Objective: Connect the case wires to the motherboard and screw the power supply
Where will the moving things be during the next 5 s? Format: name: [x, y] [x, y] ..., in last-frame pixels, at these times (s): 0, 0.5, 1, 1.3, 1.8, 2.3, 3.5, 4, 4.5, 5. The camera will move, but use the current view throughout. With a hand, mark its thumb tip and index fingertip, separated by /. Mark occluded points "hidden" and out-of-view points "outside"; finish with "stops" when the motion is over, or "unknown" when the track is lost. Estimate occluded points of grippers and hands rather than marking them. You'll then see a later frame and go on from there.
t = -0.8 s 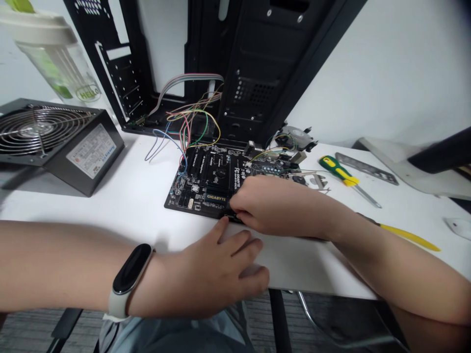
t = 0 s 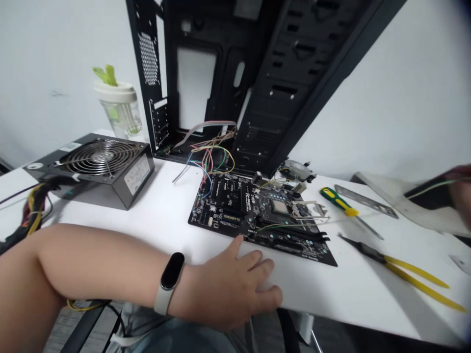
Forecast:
green and yellow case wire: [288, 239] [361, 255] [242, 192] stops
metal CPU socket load plate with lever: [307, 210] [307, 210] [307, 210] [307, 210] [307, 210] [308, 208] [301, 201] [289, 204] stops
left hand: [253, 312]/[277, 290] [256, 307]/[276, 289] [256, 303]/[274, 289] [254, 312]/[275, 288] [269, 295]/[270, 278] [270, 289]/[277, 272] [262, 289]/[272, 278] stops

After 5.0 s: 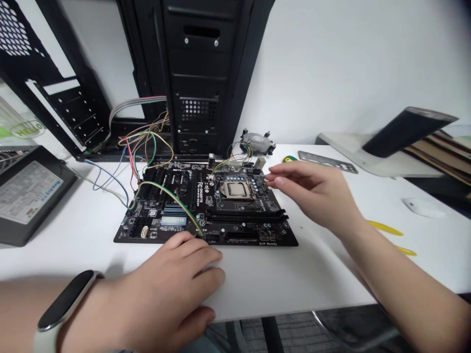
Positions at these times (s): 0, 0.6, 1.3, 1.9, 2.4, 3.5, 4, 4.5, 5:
metal CPU socket load plate with lever: [237, 190] [235, 190] [233, 189] [231, 190] [228, 191] [231, 189] [232, 189] [236, 188] [236, 188]
left hand: [212, 305]/[223, 284] [212, 309]/[219, 284] [212, 328]/[225, 272] stops
right hand: [270, 181]/[264, 176] [254, 199]/[243, 193] [245, 213]/[236, 203] [235, 223]/[229, 212] [228, 223]/[225, 211] [235, 212]/[230, 204] [246, 194]/[236, 194] [269, 173]/[263, 176] [266, 178]/[258, 173]

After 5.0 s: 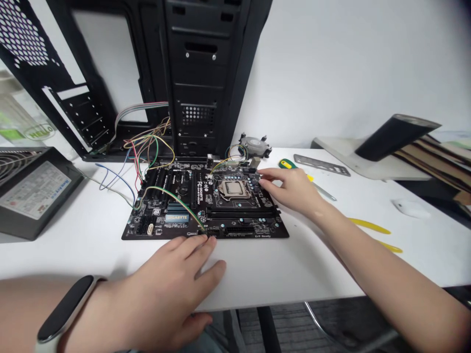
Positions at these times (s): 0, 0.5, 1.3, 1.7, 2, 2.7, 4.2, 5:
silver coin cell battery: [273, 184] [273, 184] [273, 184] [273, 184] [272, 183] [235, 161] [179, 183] [181, 187]
left hand: [211, 315]/[220, 266] [212, 317]/[221, 268] [214, 318]/[220, 267] [211, 319]/[220, 271] [210, 317]/[220, 271] [207, 321]/[216, 273] stops
right hand: [261, 180]/[254, 174] [261, 181]/[254, 176] [259, 171]/[253, 170] [317, 154]/[312, 153] [274, 183]/[275, 185] [229, 162]/[239, 159] [182, 186]/[177, 182] [183, 188]/[181, 190]

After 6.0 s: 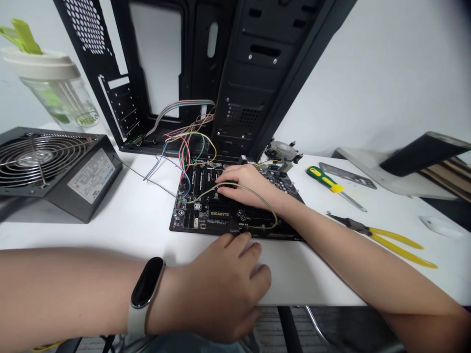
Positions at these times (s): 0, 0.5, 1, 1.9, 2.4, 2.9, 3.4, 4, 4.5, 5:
left hand: [263, 311]/[262, 272] [263, 312]/[262, 272] [261, 311]/[261, 272] [251, 269]/[237, 255] [253, 273]/[238, 260] stops
right hand: [220, 187]/[213, 186] [221, 187]/[214, 187] [222, 188]/[218, 191] [229, 185]/[218, 188] [229, 189]/[215, 192] [227, 189]/[218, 192] [227, 190]/[220, 193] [227, 191]/[222, 194] [227, 192]/[219, 195] [235, 180]/[222, 186]

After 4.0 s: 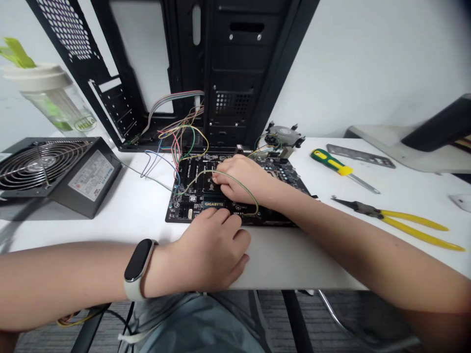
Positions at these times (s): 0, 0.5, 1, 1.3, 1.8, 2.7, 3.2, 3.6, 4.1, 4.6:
right hand: [221, 182]/[218, 186] [221, 182]/[215, 186] [228, 170]/[216, 177] [217, 177]/[212, 179] [218, 178]/[217, 183] [214, 180]/[220, 185] stops

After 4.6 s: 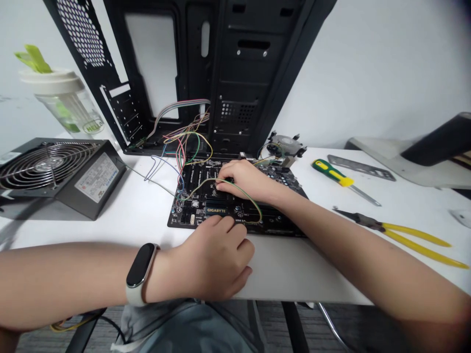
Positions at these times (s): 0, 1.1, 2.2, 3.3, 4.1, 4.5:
left hand: [252, 268]/[238, 255] [251, 311]/[247, 261] [254, 302]/[249, 249] [254, 305]/[247, 250] [254, 303]/[248, 251] [257, 300]/[252, 255]
right hand: [217, 185]/[218, 188] [215, 194]/[218, 190] [216, 191]/[220, 192] [221, 203]/[216, 189] [283, 153]/[274, 158] [285, 200]/[264, 197]

